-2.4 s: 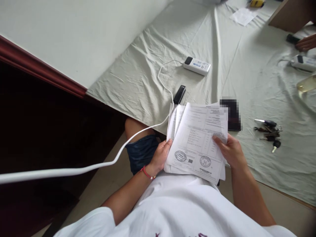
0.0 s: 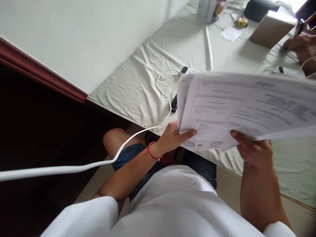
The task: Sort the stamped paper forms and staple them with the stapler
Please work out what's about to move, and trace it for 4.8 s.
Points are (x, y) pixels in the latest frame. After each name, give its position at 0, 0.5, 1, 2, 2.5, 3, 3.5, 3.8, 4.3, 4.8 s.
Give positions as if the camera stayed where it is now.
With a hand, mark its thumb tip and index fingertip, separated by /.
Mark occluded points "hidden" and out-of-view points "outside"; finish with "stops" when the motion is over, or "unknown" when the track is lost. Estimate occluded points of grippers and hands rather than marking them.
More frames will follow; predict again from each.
stack of stamped paper forms: (237, 109) (218, 128) (223, 120) (190, 142) (186, 141) (185, 145) (183, 146) (186, 147) (187, 145) (185, 145)
left hand: (197, 133)/(197, 126) (186, 127)/(186, 112) (185, 133)/(183, 126) (172, 134)/(171, 140) (169, 133)/(170, 141) (169, 134)/(170, 143) (168, 136)/(169, 145) (171, 144)/(176, 145) (176, 153)/(178, 155) (175, 153)/(178, 155)

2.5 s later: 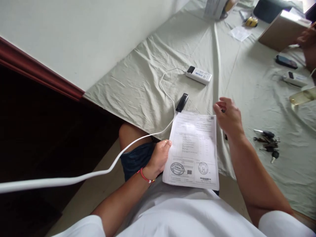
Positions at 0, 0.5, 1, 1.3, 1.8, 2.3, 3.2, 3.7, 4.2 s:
stack of stamped paper forms: (193, 149) (192, 155) (190, 155) (192, 157) (193, 154) (191, 154) (194, 149) (222, 149) (189, 124)
left hand: (175, 140)/(174, 147) (175, 142)/(174, 151) (173, 144)/(173, 152) (177, 153)/(181, 153) (182, 163)/(183, 164) (181, 163)/(183, 164) (155, 153)/(156, 152) (137, 138)/(134, 138) (130, 137)/(131, 138)
right hand: (211, 106)/(214, 100) (173, 97)/(178, 91) (176, 101)/(176, 94) (178, 103)/(174, 97) (173, 93)/(174, 89) (208, 131)/(211, 122) (209, 138)/(205, 138) (239, 142)/(237, 135) (204, 117)/(202, 118)

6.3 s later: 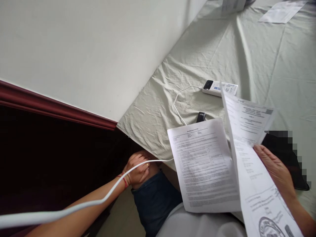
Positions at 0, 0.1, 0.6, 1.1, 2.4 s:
stack of stamped paper forms: (237, 170) (234, 170) (229, 168) (230, 166) (216, 168)
right hand: (251, 147)/(251, 146) (250, 147)/(250, 146) (248, 147)/(248, 146) (249, 147)/(248, 146) (238, 151)/(237, 151)

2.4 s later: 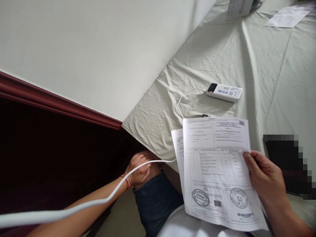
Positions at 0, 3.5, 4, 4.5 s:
stack of stamped paper forms: (218, 171) (210, 161) stops
right hand: (242, 155)/(241, 155) (229, 157)/(235, 160) (229, 157)/(233, 158) (231, 158)/(233, 159)

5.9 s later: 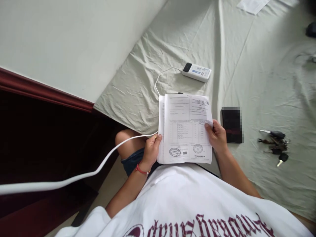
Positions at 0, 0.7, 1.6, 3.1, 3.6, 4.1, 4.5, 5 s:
stack of stamped paper forms: (186, 129) (188, 129) (186, 129) (194, 130) (192, 129) (190, 130) (190, 131) (195, 128)
left hand: (162, 135)/(165, 137) (162, 131)/(165, 134) (161, 131)/(163, 135) (162, 132)/(162, 138) (163, 139)/(157, 139) (164, 138)/(166, 140) (164, 137)/(161, 140) (162, 136)/(155, 137)
right hand: (205, 125)/(205, 125) (206, 124)/(204, 124) (210, 125)/(208, 125) (211, 126)/(210, 121) (208, 127)/(207, 124) (206, 127)/(204, 124) (205, 126)/(205, 125) (210, 126)/(210, 122)

